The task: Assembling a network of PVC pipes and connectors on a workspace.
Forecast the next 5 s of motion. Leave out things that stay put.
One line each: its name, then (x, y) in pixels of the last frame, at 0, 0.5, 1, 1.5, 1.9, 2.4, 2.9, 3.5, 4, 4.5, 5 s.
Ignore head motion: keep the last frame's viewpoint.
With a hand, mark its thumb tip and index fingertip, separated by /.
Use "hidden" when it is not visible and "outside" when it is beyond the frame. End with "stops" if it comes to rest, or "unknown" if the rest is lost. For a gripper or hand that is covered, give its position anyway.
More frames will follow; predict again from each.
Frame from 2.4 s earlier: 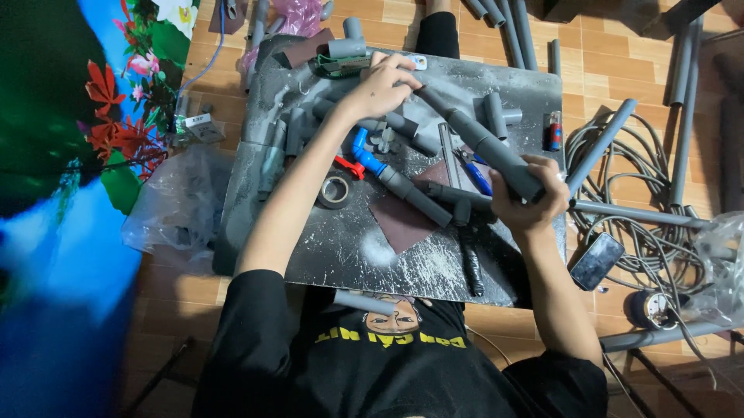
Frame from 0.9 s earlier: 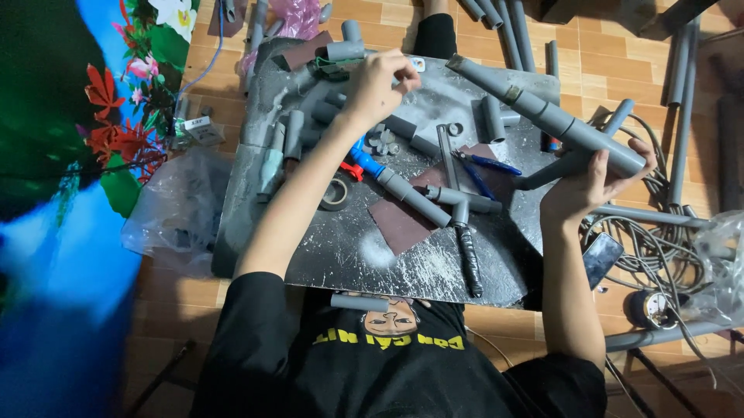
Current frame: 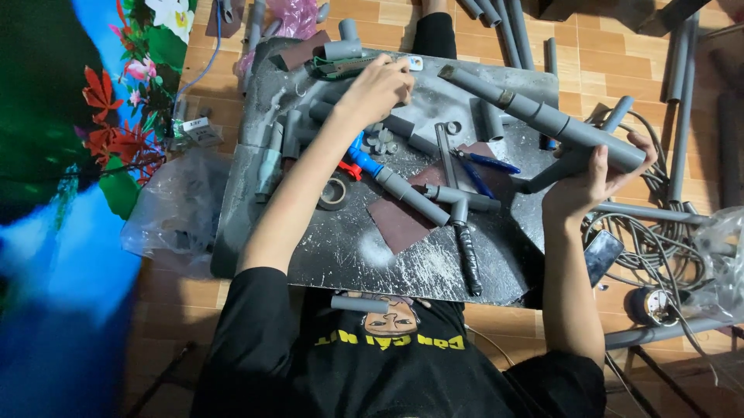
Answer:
grey PVC pipe assembly with side branch: (549, 120) (548, 118) (550, 118) (553, 118) (556, 117) (550, 116) (546, 117) (528, 129) (495, 131) (525, 116) (549, 108)
left hand: (399, 93)/(402, 104) (406, 93)/(400, 97) (412, 68)/(412, 68) (446, 59)/(448, 55) (445, 52)/(450, 48) (442, 52)/(445, 49) (436, 56)/(438, 53) (421, 63)/(424, 62) (402, 53)/(411, 50) (416, 25)/(430, 5) (402, 83)/(406, 83)
right hand: (598, 150)/(633, 137) (598, 146)/(632, 134) (602, 149)/(635, 135) (609, 149)/(636, 134) (612, 149)/(637, 134) (600, 149)/(632, 139) (598, 156)/(635, 146) (567, 173)/(605, 162) (519, 176)/(567, 176) (555, 161)/(599, 163) (583, 153)/(612, 155)

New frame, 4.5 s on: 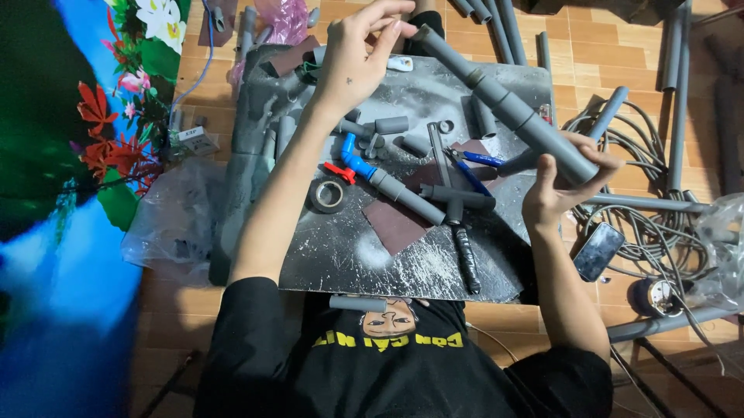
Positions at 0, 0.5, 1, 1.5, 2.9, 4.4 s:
grey PVC pipe assembly with side branch: (511, 110) (536, 101) (537, 102) (551, 99) (530, 107) (510, 120)
short narrow grey PVC pipe: (358, 304) (358, 304) (358, 304) (358, 304) (407, 178) (365, 111)
left hand: (397, 25)/(410, 3) (389, 83)/(394, 82) (395, 76)/(388, 80) (381, 249)/(378, 250) (394, 155)/(395, 151) (337, 113)/(346, 104)
right hand: (544, 154)/(587, 154) (571, 144)/(601, 145) (578, 148)/(608, 146) (591, 144)/(624, 144) (577, 140)/(608, 132) (571, 128)/(592, 101)

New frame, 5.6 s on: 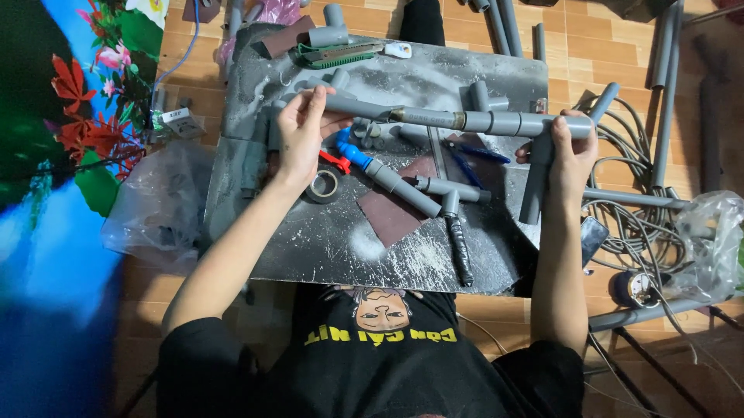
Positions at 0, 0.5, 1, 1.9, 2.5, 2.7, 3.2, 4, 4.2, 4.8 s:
grey PVC pipe assembly with side branch: (498, 123) (500, 124) (506, 116) (511, 95) (513, 90) (518, 89) (518, 114) (520, 95) stops
right hand: (564, 120)/(566, 112) (568, 120)/(575, 116) (572, 109)/(589, 108) (580, 77)/(607, 72) (583, 70)/(613, 61) (589, 79)/(592, 70) (567, 89)/(544, 79) (566, 91)/(598, 85) (567, 94)/(593, 89) (575, 93)/(594, 91)

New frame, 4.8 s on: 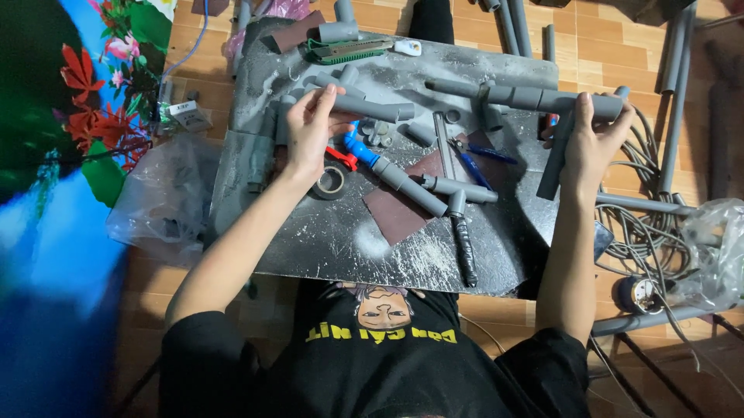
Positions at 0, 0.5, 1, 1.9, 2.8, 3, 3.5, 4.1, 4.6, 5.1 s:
grey PVC pipe assembly with side branch: (529, 99) (530, 99) (535, 93) (522, 111) (540, 78) (549, 79) (521, 100) (541, 87) (543, 91) (547, 94)
short narrow grey PVC pipe: (362, 107) (363, 108) (363, 101) (356, 108) (368, 105) (370, 102) (359, 88) (374, 96) (379, 76) (406, 59)
left hand: (332, 90)/(344, 94) (335, 92)/(345, 95) (327, 85)/(340, 89) (320, 84)/(340, 89) (342, 95)/(345, 92) (349, 100)/(347, 96) (355, 111)/(344, 108) (355, 111)/(348, 104) (367, 80)/(365, 70) (411, 53)/(396, 29)
right hand: (585, 97)/(604, 96) (581, 96)/(605, 93) (603, 103)/(619, 88) (591, 109)/(606, 91) (605, 105)/(606, 100) (615, 108)/(627, 105) (586, 111)/(611, 103) (600, 100)/(624, 105) (601, 99)/(630, 102) (600, 98)/(632, 100)

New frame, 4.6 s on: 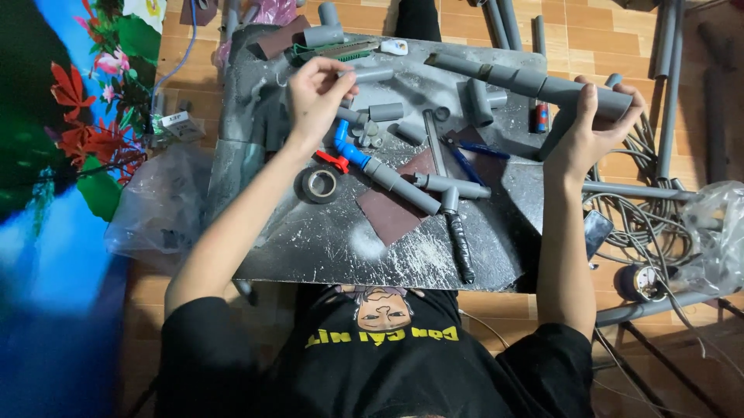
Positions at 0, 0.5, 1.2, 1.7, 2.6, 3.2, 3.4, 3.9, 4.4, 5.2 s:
grey PVC pipe assembly with side branch: (529, 82) (532, 85) (526, 97) (528, 99) (515, 97) (512, 99) (525, 104) (499, 104) (509, 108) (518, 125)
short narrow grey PVC pipe: (364, 75) (390, 57) (385, 60) (373, 63) (356, 87) hidden hidden hidden hidden hidden
left hand: (351, 80)/(349, 71) (394, 51)/(377, 28) (397, 66)/(395, 44) (383, 69)/(375, 47) (351, 65)/(343, 60) (382, 93)/(386, 88) (380, 90)/(382, 88) (389, 88)/(385, 86) (399, 104)/(378, 103) (391, 120)/(396, 99)
right hand: (587, 87)/(617, 89) (585, 87)/(618, 87) (570, 94)/(614, 90) (571, 97)/(612, 94) (557, 95)/(598, 80) (555, 96)/(591, 80) (578, 97)/(615, 86) (534, 105)/(573, 92) (549, 104)/(588, 91) (563, 113)/(601, 107)

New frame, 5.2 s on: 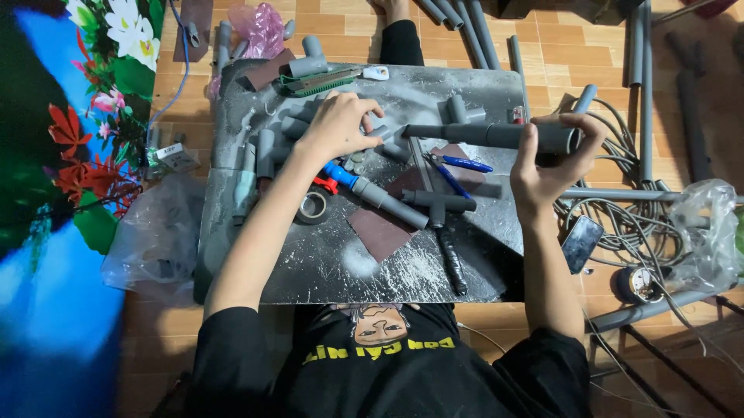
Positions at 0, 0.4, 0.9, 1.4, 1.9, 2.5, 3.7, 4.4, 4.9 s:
grey PVC pipe assembly with side branch: (491, 136) (469, 155) (430, 147) (431, 172) (427, 177) (401, 164) (395, 156) (393, 152) (504, 109)
short wide grey PVC sleeve: (374, 135) (353, 96) (356, 96) (355, 93) (350, 90) (355, 93) (352, 94) (349, 88) (385, 123)
left hand: (376, 137)/(379, 118) (366, 110)/(369, 91) (362, 105)/(367, 87) (362, 101)/(365, 81) (359, 96)/(363, 77) (361, 102)/(364, 85) (355, 97)/(354, 81) (350, 90)/(347, 64) (386, 130)/(392, 108)
right hand: (531, 123)/(564, 115) (485, 159)/(521, 148) (443, 158)/(461, 159) (441, 186)/(445, 185) (443, 198)/(453, 212) (397, 186)/(406, 194) (393, 180)/(403, 182) (397, 173)/(409, 176) (528, 106)/(566, 109)

